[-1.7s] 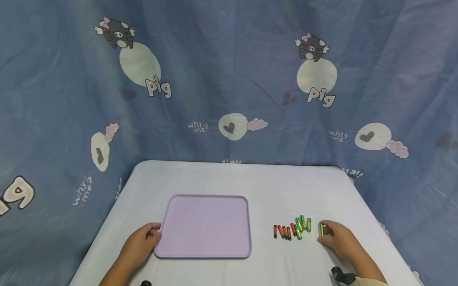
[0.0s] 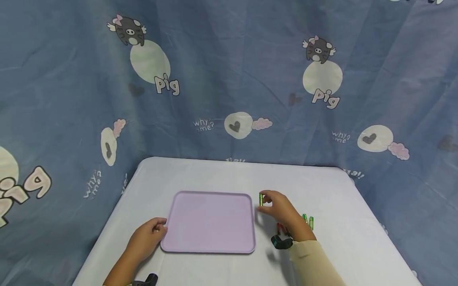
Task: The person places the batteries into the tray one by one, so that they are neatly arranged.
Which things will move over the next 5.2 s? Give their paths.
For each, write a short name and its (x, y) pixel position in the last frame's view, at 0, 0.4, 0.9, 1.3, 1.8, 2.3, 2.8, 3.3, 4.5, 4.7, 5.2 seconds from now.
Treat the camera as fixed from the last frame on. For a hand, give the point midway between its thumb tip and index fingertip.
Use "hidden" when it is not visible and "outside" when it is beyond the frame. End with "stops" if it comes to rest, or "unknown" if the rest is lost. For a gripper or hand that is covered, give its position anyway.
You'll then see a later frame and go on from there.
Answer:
green and gold battery: (261, 200) (244, 196) (231, 196) (218, 198) (202, 202) (185, 210) (180, 211) (174, 213) stops
right hand: (251, 200) (235, 197) (222, 197) (208, 199) (192, 203) (177, 211) (173, 217) (168, 219) (194, 206) (222, 202) (280, 201)

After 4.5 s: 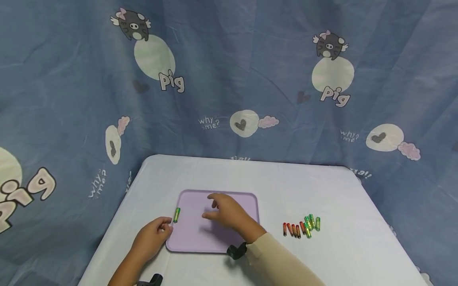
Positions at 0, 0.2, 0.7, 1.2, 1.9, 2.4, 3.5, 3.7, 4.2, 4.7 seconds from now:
green and gold battery: (318, 224) (318, 224) hidden hidden (320, 220) (319, 222) (310, 210) (303, 207) (285, 202) (270, 199)
right hand: (199, 206) (227, 202) (286, 202) (304, 212) (307, 219) (309, 222) (299, 211) (292, 208) (275, 201) (260, 198)

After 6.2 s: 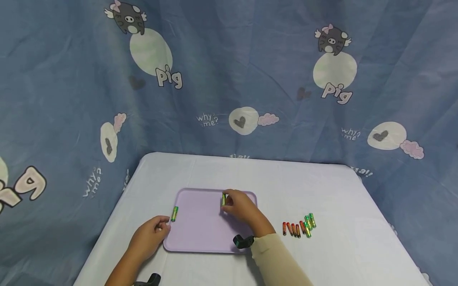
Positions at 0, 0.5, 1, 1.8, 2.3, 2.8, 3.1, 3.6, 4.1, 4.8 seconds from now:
green and gold battery: (224, 199) (211, 202) (204, 203) (189, 207) (182, 209) (179, 211) (178, 213) stops
right hand: (215, 200) (203, 202) (195, 205) (181, 209) (174, 212) (172, 214) (171, 216) (170, 217) (170, 215) (186, 215)

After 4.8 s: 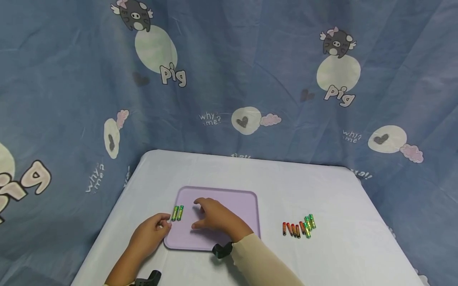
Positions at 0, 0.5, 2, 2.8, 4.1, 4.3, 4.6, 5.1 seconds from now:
right hand: (187, 214) (213, 206) (292, 207) (305, 219) (304, 222) (305, 222) (306, 222) (309, 218)

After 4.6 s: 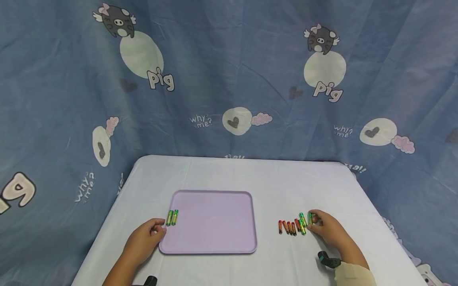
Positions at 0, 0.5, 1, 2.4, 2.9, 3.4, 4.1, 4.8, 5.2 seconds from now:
green and gold battery: (310, 218) (313, 214) (306, 208) (259, 202) (246, 202) (227, 202) (208, 206) (188, 208) (182, 212)
right hand: (300, 219) (303, 215) (296, 208) (251, 203) (237, 202) (218, 203) (199, 209) (180, 211) (175, 213)

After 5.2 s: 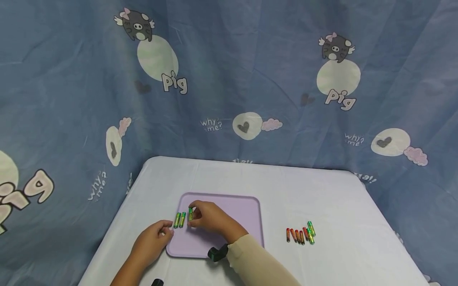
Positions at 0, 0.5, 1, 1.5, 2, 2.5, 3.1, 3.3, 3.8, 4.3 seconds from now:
right hand: (183, 216) (181, 218) (179, 221) (178, 222) (178, 220) (182, 218) (206, 215) (213, 214) (239, 208) (263, 207)

